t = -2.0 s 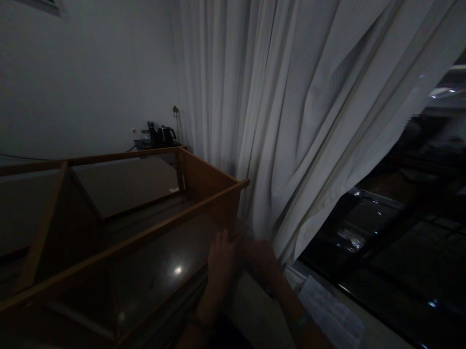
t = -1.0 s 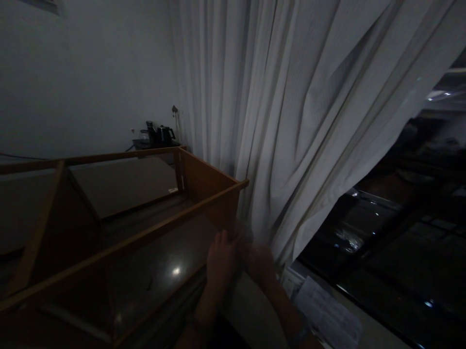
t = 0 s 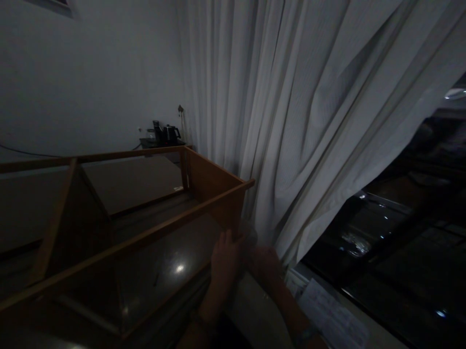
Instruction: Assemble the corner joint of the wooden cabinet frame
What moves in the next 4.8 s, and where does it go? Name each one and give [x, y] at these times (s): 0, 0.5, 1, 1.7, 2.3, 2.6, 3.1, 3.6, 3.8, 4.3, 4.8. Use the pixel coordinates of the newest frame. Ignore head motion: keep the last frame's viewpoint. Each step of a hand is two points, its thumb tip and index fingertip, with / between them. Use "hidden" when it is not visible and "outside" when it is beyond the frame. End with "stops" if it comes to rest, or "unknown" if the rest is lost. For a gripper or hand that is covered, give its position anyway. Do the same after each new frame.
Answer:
right hand: [245, 255]/[247, 253] [243, 255]/[244, 253] [249, 246]/[244, 252] [247, 252]/[246, 251] [246, 248]/[241, 257] [248, 253]/[246, 252] unknown

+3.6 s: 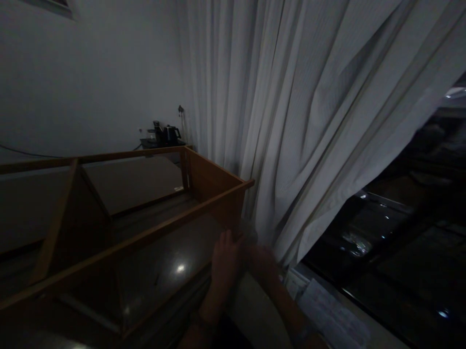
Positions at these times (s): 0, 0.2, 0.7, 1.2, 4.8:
left hand: [238, 248]/[245, 235] [239, 247]/[245, 235] [238, 247]/[245, 235] [237, 250]/[244, 234] [236, 243]/[226, 234]

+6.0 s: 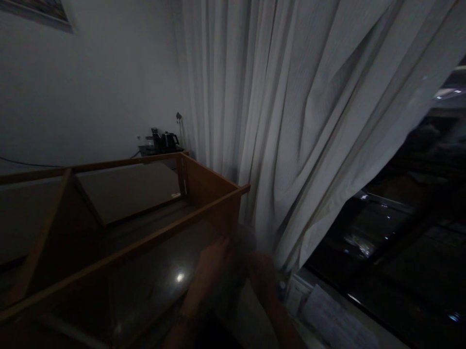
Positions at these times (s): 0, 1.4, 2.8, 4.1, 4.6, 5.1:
right hand: [250, 257]/[244, 258] [246, 256]/[242, 252] [245, 263]/[245, 253] [252, 261]/[244, 258] [246, 257]/[244, 262] [243, 256]/[239, 271]

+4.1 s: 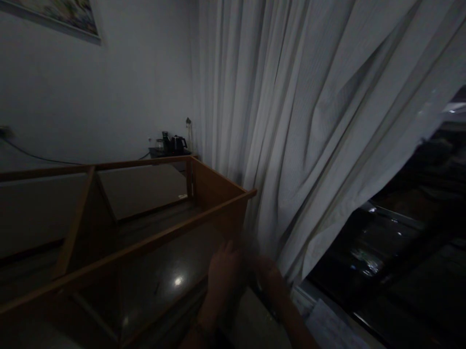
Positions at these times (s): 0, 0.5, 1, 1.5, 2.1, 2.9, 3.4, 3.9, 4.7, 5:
right hand: [255, 266]/[247, 262] [249, 261]/[246, 267] [247, 260]/[242, 275] [246, 267]/[247, 267] [254, 257]/[246, 268] [248, 263]/[243, 275] [249, 267]/[245, 265] [254, 257]/[249, 258] [249, 261]/[243, 271] [248, 269]/[246, 259]

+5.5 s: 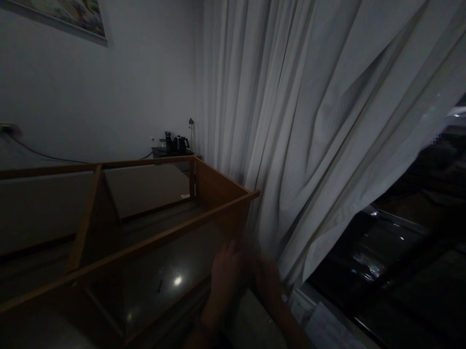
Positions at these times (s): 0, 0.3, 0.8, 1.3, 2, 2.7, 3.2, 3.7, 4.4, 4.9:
right hand: [253, 257]/[249, 262] [255, 257]/[252, 254] [253, 262]/[250, 267] [250, 266]/[248, 259] [255, 252]/[246, 258] [252, 260]/[248, 271] [252, 258]/[249, 270] [251, 259]/[246, 271] [255, 255]/[244, 272] [253, 262]/[250, 261]

